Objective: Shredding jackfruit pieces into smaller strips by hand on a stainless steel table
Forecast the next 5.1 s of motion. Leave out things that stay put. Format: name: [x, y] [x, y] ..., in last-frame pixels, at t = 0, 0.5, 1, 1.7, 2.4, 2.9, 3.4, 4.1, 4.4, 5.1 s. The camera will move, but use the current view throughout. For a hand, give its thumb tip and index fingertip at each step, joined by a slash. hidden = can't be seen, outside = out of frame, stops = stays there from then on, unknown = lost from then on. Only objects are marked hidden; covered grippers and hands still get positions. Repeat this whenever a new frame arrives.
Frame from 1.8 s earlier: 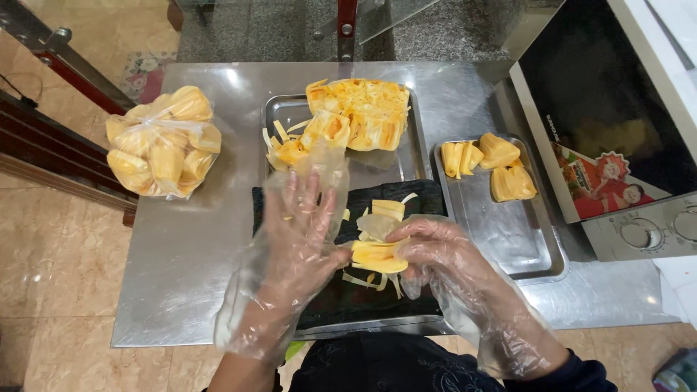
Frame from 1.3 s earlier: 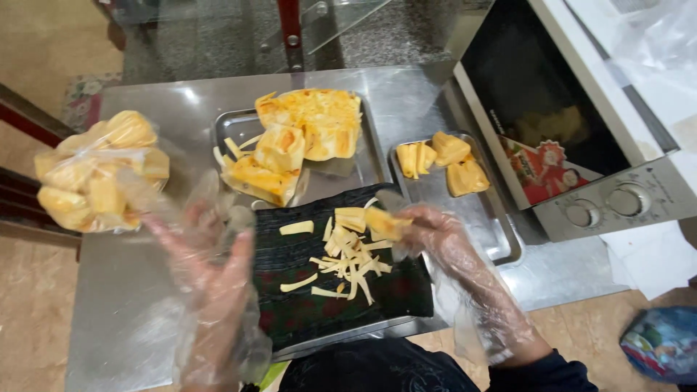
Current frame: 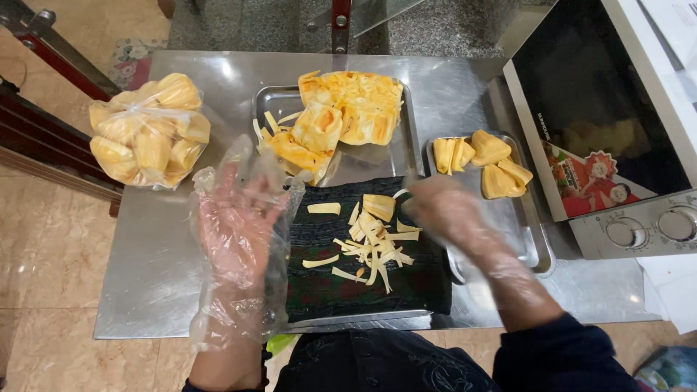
plump pale yellow jackfruit pod: [379, 206] [376, 206] [386, 193] [270, 269] [319, 235] [301, 227] [307, 243] [312, 248] stops
left hand: [197, 186]/[240, 146] [215, 203]/[163, 170] [164, 200]/[180, 169] [158, 195]/[175, 159] [244, 216]/[239, 201] [275, 213]/[267, 207] [300, 214]/[299, 209] [304, 222]/[296, 207] stops
right hand: [403, 204]/[409, 196] [382, 221]/[377, 187] [382, 213]/[389, 192] [273, 280]/[270, 258] [329, 259]/[319, 200] [368, 245]/[337, 197] [330, 258]/[316, 240] [330, 263]/[317, 245] [332, 263]/[317, 248] [336, 259]/[318, 254]

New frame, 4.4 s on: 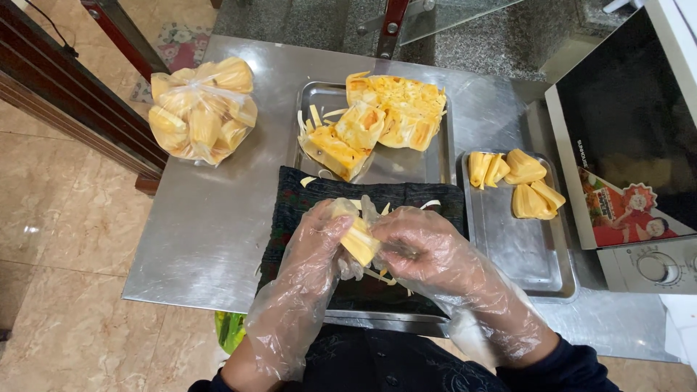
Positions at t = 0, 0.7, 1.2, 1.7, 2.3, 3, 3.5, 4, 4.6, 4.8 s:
plump pale yellow jackfruit pod: [359, 241] [362, 243] [363, 240] [362, 237] [361, 233] [371, 249] [373, 241] [371, 236] [372, 244] [374, 246]
left hand: [347, 219]/[333, 202] [350, 218]/[336, 202] [351, 215]/[338, 201] [357, 212]/[339, 199] [352, 207]/[350, 210] [362, 216]/[370, 222] [364, 222]/[365, 215] [353, 214]/[355, 213] [355, 224]/[360, 221] [357, 223]/[359, 216]
right hand: [378, 256]/[366, 240] [382, 253]/[368, 245] [380, 253]/[371, 238] [382, 246]/[378, 242] [378, 244]/[378, 242] [392, 235]/[386, 242] [418, 207]/[413, 205] [390, 240]/[385, 231] [396, 255]/[378, 236] [393, 247]/[393, 241]

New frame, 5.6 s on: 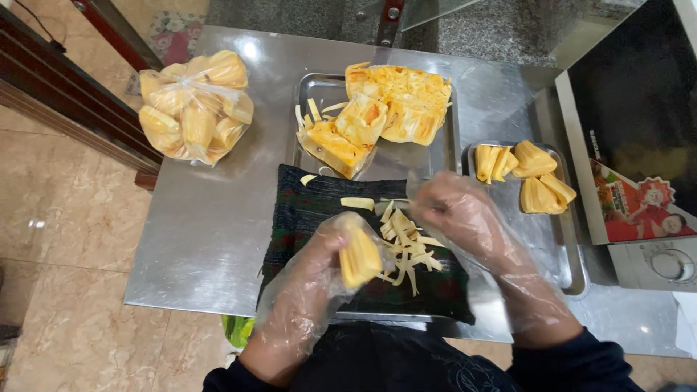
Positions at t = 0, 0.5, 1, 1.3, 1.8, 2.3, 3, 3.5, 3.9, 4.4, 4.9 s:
plump pale yellow jackfruit pod: [358, 256] [333, 224] [355, 214] [369, 221] [366, 217] [381, 227] [419, 226] [452, 215] [585, 177] [581, 182] [572, 189]
left hand: [350, 242]/[360, 232] [336, 213]/[343, 231] [341, 200]/[363, 213] [348, 207]/[375, 199] [344, 207]/[362, 197] [369, 220]/[371, 214] [376, 214]/[377, 209] [362, 207]/[374, 210] [364, 206]/[378, 211] [371, 214]/[389, 204] [263, 196]/[292, 166]
right hand: [413, 213]/[410, 204] [401, 225]/[420, 229] [410, 218]/[423, 226] [408, 220]/[418, 223] [403, 266]/[419, 260] [390, 257]/[373, 199] [435, 219]/[419, 218] [475, 212]/[456, 217] [581, 187]/[588, 179] [561, 196]/[585, 177] [443, 208]/[439, 192]

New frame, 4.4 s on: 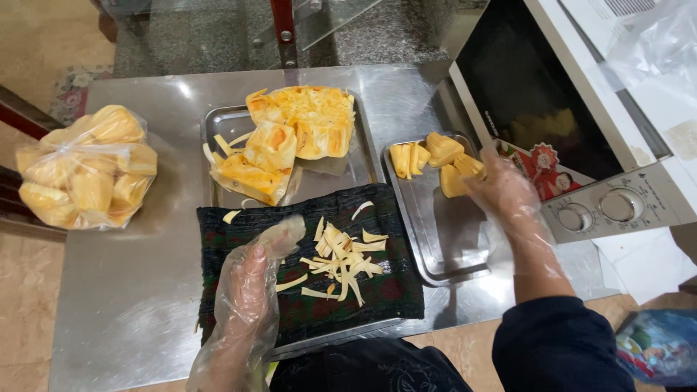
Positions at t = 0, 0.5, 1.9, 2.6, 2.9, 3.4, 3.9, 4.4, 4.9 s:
thin pale jackfruit piece with fibres: [335, 237] [335, 237] [330, 245] [302, 256] [304, 275] [308, 268] [304, 276] [294, 263] [302, 267]
left hand: [266, 247]/[291, 230] [157, 254]/[185, 215] [233, 263]/[224, 239] [295, 265]/[295, 274] [296, 276]/[299, 284] [288, 272]/[294, 273] [290, 274]/[297, 266] [283, 266]/[285, 256] [300, 275]/[300, 263]
right hand: [463, 180]/[480, 157] [357, 217]/[351, 202] [341, 244]/[335, 235] [319, 251]/[300, 239] [315, 262]/[300, 259] [323, 241]/[313, 237] [307, 267]/[289, 229] [316, 267]/[307, 247] [338, 270]/[337, 259]

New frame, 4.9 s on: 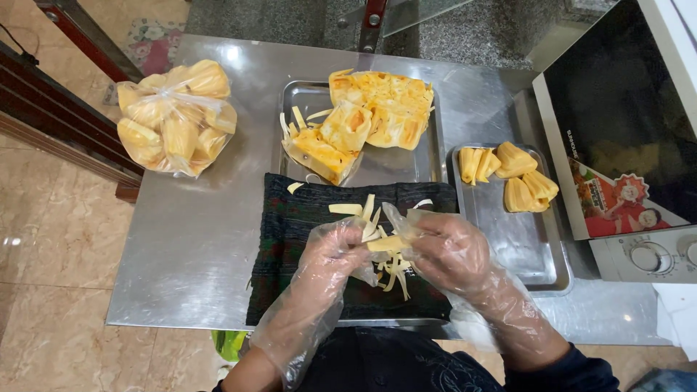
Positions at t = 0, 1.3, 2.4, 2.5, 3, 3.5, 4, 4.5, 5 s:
thin pale jackfruit piece with fibres: [387, 245] hidden [544, 191] stops
left hand: [370, 254]/[371, 242] [365, 252]/[361, 236] [347, 237]/[356, 232] [348, 240]/[358, 231] [317, 226]/[315, 202] [344, 227]/[361, 210] [327, 235]/[272, 187] [320, 231]/[239, 195] [304, 232]/[222, 194]
right hand: [412, 256]/[413, 246] [558, 172]/[575, 189] [455, 229]/[432, 179] [411, 244]/[375, 185] [391, 247]/[379, 237] [370, 276]/[356, 221] [384, 279]/[373, 215] [395, 236]/[387, 220] [381, 198]/[394, 118]

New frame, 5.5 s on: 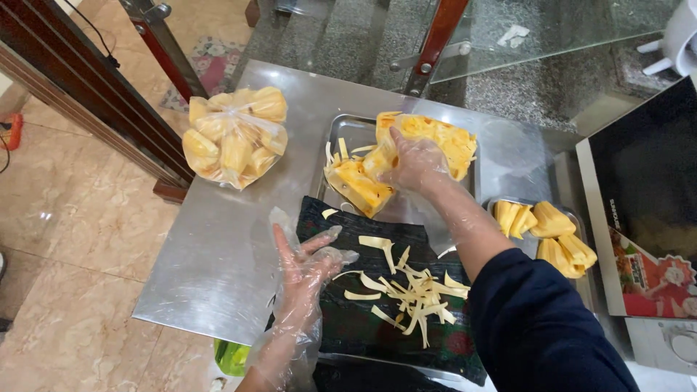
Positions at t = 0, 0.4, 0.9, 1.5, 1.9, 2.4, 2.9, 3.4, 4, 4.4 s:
wedge-shaped jackfruit chunk: [358, 187] [358, 187] [358, 187] [358, 187] [359, 189] [356, 188] [362, 189] [360, 199] [361, 208] [354, 211]
blocky jackfruit chunk: [381, 160] [376, 162] [371, 169] [371, 172] [377, 169] [385, 177] [405, 188] [402, 193] [416, 204] [435, 192]
left hand: [335, 260]/[272, 224] [341, 247]/[310, 219] [361, 226]/[338, 213] [367, 212]/[347, 203] [348, 194]/[335, 197] [373, 185]/[361, 186] [382, 194]/[362, 184] [381, 182]/[348, 161] [362, 182]/[360, 173] [329, 182]/[360, 175]
right hand: [381, 183]/[396, 128] [372, 185]/[382, 140] [363, 198]/[368, 152] [367, 195]/[371, 159] [364, 185]/[373, 154] [375, 196]/[383, 165] [393, 199]/[402, 165] [393, 214]/[407, 174] [415, 218]/[421, 182] [462, 179]/[432, 167]

